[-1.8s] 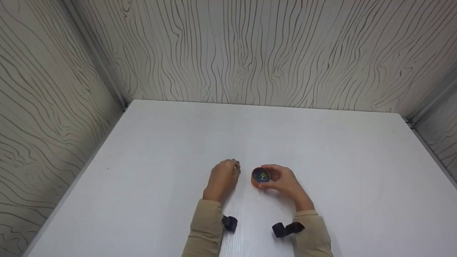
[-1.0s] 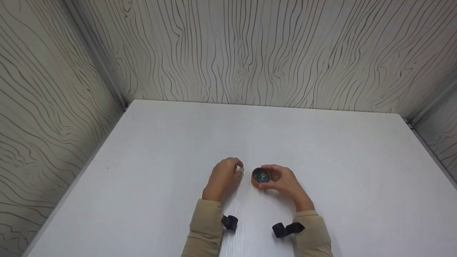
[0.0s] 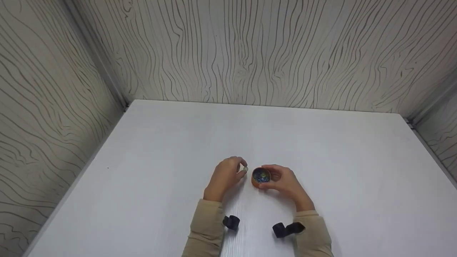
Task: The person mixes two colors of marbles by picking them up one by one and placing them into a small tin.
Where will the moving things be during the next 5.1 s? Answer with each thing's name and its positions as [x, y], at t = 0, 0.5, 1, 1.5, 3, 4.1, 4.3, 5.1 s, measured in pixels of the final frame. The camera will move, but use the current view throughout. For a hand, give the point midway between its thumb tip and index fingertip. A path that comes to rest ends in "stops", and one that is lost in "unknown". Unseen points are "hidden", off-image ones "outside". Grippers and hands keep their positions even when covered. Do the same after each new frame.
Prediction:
left hand: [251, 174] [253, 175] [256, 176] [258, 178] [261, 179] [254, 175] [251, 174] [239, 167]

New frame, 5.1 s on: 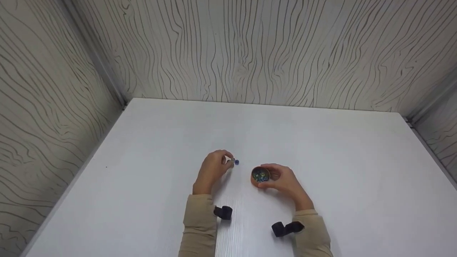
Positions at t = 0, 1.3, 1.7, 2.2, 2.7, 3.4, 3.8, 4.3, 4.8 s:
clear pale glass marble: hidden [228, 166] [228, 166] [228, 166] [228, 167] [229, 166] [233, 166] [236, 165] [241, 165]
left hand: [238, 166] [238, 171] [238, 171] [239, 171] [239, 171] [238, 171] [239, 173] [242, 172] [246, 172]

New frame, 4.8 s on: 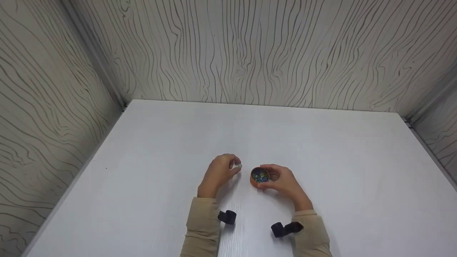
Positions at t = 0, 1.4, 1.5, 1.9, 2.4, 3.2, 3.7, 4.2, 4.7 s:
clear pale glass marble: [240, 166] [249, 169] [249, 169] [251, 170] [255, 173] hidden hidden hidden hidden
left hand: [246, 172] [254, 175] [255, 175] [257, 176] [260, 178] [259, 176] [258, 176] [255, 174] [251, 173]

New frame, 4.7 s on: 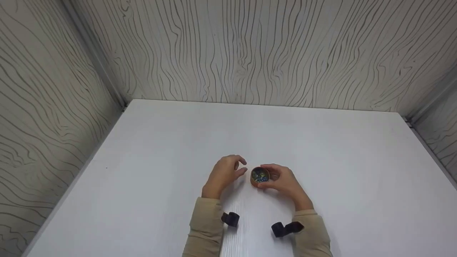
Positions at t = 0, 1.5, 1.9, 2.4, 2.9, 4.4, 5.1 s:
left hand: [251, 172] [240, 170] [237, 169] stops

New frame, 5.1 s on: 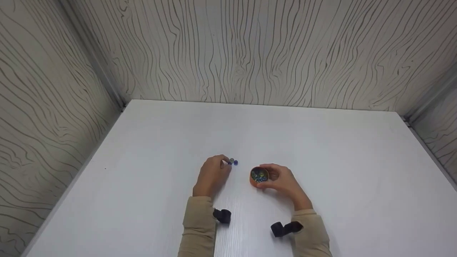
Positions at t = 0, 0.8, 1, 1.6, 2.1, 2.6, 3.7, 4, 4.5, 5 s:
blue glass marble: [230, 163] [233, 162] [233, 163] [239, 163] [246, 165] [249, 166] [255, 170] [255, 170] [255, 171] [257, 174]
left hand: [235, 170] [238, 170] [239, 170] [246, 171] [252, 172] [255, 173] [260, 175] stops

